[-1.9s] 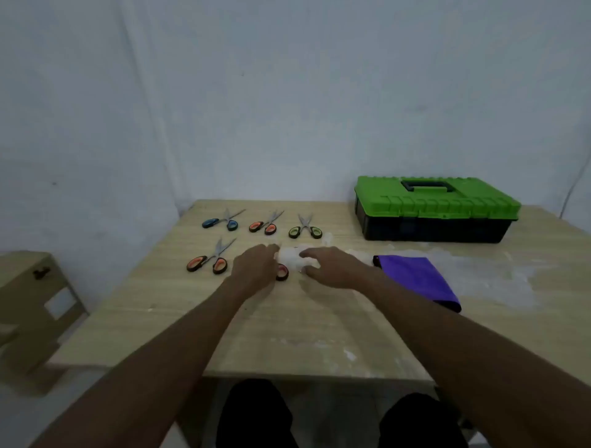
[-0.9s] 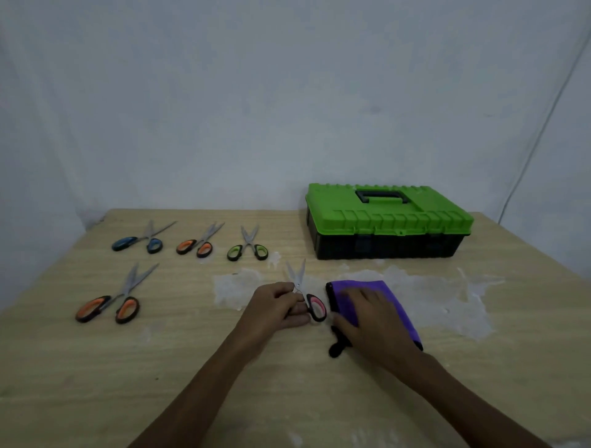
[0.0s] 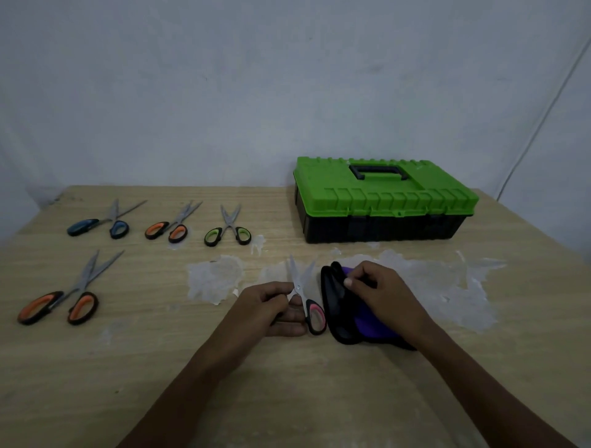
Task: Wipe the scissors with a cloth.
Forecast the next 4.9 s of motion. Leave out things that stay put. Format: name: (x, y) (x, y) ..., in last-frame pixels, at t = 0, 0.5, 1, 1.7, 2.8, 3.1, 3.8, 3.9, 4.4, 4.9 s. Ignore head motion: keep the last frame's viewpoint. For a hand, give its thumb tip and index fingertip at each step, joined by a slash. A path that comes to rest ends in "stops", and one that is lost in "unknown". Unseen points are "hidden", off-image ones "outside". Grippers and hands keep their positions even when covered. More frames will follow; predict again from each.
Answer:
pink and black handled scissors: (303, 298) (304, 300) (345, 313) (354, 329) (351, 329) (346, 317) (348, 321) (344, 312) stops
purple cloth with black trim: (362, 309) (354, 305) (372, 305) (361, 297) (347, 299) (346, 299) (354, 298) (355, 301) (362, 306) (361, 302)
left hand: (284, 303)/(306, 295) (286, 302)/(302, 292) (328, 317)/(339, 308) stops
right hand: (347, 278)/(351, 286) (364, 269)/(363, 275) (387, 273)/(386, 275) (354, 311)/(343, 300) (341, 298)/(324, 284) (343, 280)/(324, 262) (359, 312)/(337, 293) (361, 299)/(344, 278) (372, 280)/(357, 261) (369, 291)/(348, 274)

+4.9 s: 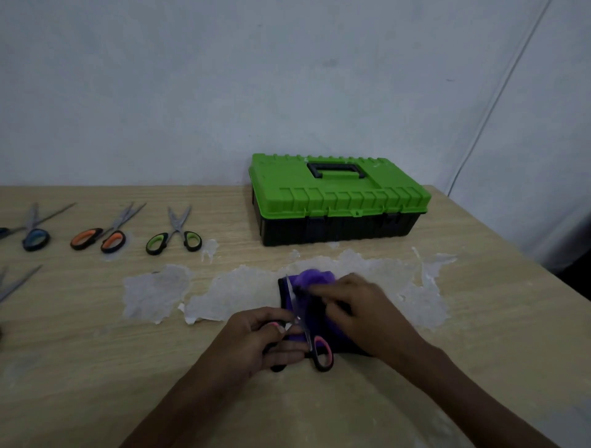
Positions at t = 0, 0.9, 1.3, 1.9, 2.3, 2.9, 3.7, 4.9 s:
pink and black handled scissors: (301, 323) (300, 322) (300, 324) (302, 323) (303, 324) (307, 322) (300, 325) (312, 334)
purple cloth with black trim: (319, 309) (315, 308) (316, 311) (327, 310) (323, 313) (324, 311) (320, 309) (336, 313)
left hand: (280, 329)/(296, 321) (282, 329)/(297, 321) (283, 329)/(297, 320) (282, 328)/(297, 319) (282, 328)/(298, 321) (290, 317)/(300, 313) (280, 331)/(294, 321) (359, 372)/(339, 337)
right hand: (326, 298)/(304, 281) (327, 324)/(307, 294) (339, 319)/(320, 295) (347, 288)/(334, 270) (333, 301)/(315, 284) (330, 313)/(306, 292) (315, 328)/(293, 298) (377, 290)/(353, 269)

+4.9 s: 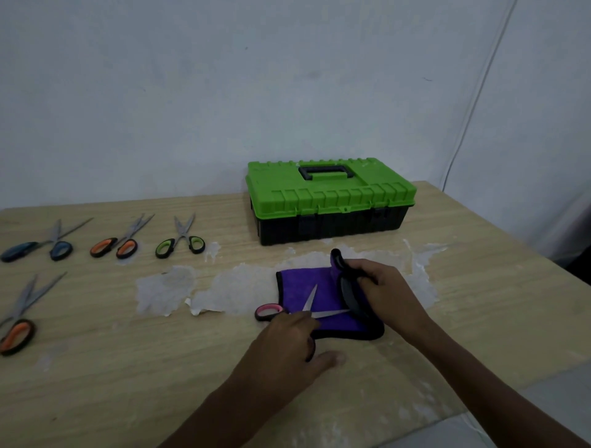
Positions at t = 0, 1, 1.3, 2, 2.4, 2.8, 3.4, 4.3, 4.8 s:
pink and black handled scissors: (303, 316) (308, 305) (310, 307) (311, 311) stops
purple cloth with black trim: (328, 300) (324, 303) (329, 299) (316, 298) (311, 294) (311, 296) (322, 299) (317, 299) (314, 298)
left hand: (344, 345)/(329, 319) (315, 303)/(310, 306) (302, 304)/(311, 306) (299, 312)/(309, 311) stops
right hand: (365, 277)/(341, 259) (350, 284)/(322, 268) (362, 265)/(338, 249) (339, 318)/(318, 286) (315, 307)/(291, 285) (321, 320)/(296, 302) (337, 296)/(319, 263) (332, 306)/(310, 278) (315, 291)/(285, 274)

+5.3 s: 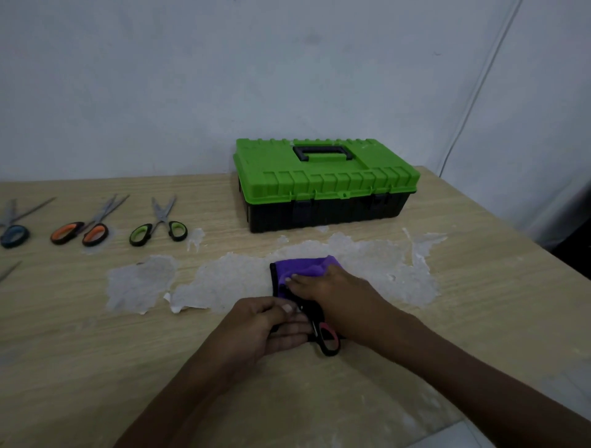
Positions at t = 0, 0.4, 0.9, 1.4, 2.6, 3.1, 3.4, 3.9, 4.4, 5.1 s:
pink and black handled scissors: (307, 316) (308, 315) (305, 311) (304, 313) (293, 299) (294, 297) (292, 298) (301, 293) (297, 296) (301, 286)
purple cloth with black trim: (309, 291) (313, 291) (320, 296) (316, 289) (315, 286) (319, 288) (317, 286) (332, 296) (316, 287) (325, 292)
left hand: (292, 309)/(304, 312) (294, 309)/(304, 310) (294, 309)/(303, 309) (293, 308)/(302, 308) (284, 299)/(299, 290) (284, 302)/(298, 293) (283, 301)/(300, 292) (281, 302)/(296, 290) (284, 303)/(298, 293) (279, 298)/(295, 286)
right hand: (310, 299)/(280, 273) (315, 301)/(290, 281) (340, 286)/(316, 253) (334, 321)/(306, 296) (309, 317)/(292, 292) (322, 340)/(300, 315) (313, 333)/(291, 300) (370, 265)/(342, 245) (329, 314)/(310, 290) (354, 270)/(334, 243)

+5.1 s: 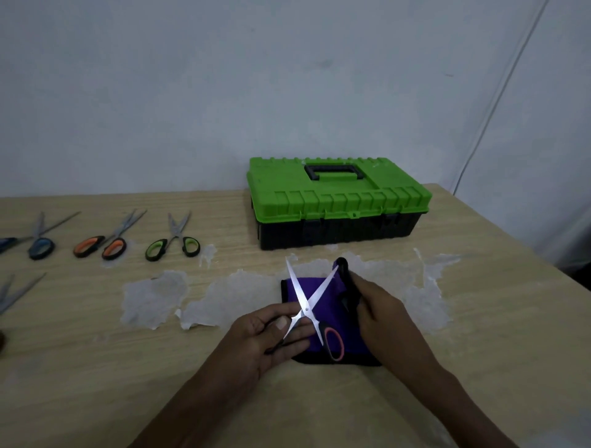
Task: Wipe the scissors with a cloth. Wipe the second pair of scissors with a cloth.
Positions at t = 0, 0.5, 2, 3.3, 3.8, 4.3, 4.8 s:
pink and black handled scissors: (307, 312) (289, 288) (323, 271) (427, 273) stops
purple cloth with black trim: (332, 317) (317, 327) stops
large orange and black handled scissors: (6, 303) (6, 303) (6, 303) (6, 303) outside outside (166, 328)
left hand: (286, 321)/(302, 309) (271, 299)/(285, 285) (289, 297)/(301, 273) (226, 293)/(236, 277) outside (33, 317)/(38, 306) (230, 298)/(235, 294)
right hand: (362, 295)/(342, 265) (325, 302)/(308, 278) (313, 304)/(323, 274) (239, 284)/(233, 269) (8, 353)/(2, 330) (53, 349)/(57, 343) (262, 318)/(261, 290)

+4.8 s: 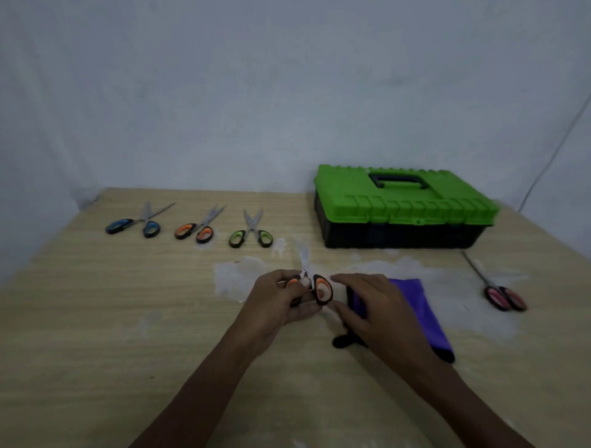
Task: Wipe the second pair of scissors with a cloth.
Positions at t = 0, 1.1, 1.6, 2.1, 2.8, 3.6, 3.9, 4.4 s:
purple cloth with black trim: (402, 316) (418, 307) (392, 302) (396, 306) (393, 298) (389, 299) (392, 297) (398, 298)
large orange and black handled scissors: (307, 278) (402, 306) (398, 303) (397, 301) (395, 304) (395, 313) stops
left hand: (307, 281)/(309, 279) (384, 324)/(388, 324) (378, 324)/(388, 321) (377, 325)/(387, 320) (377, 324)/(390, 324) (377, 323)/(389, 323) (377, 324)/(389, 327) (376, 327)/(385, 323)
right hand: (336, 302)/(334, 277) (442, 274)/(433, 261) (391, 298)/(380, 275) (404, 285)/(391, 274) (391, 303)/(379, 280) (374, 297)/(364, 276) (388, 321)/(371, 295) (391, 318)/(370, 297)

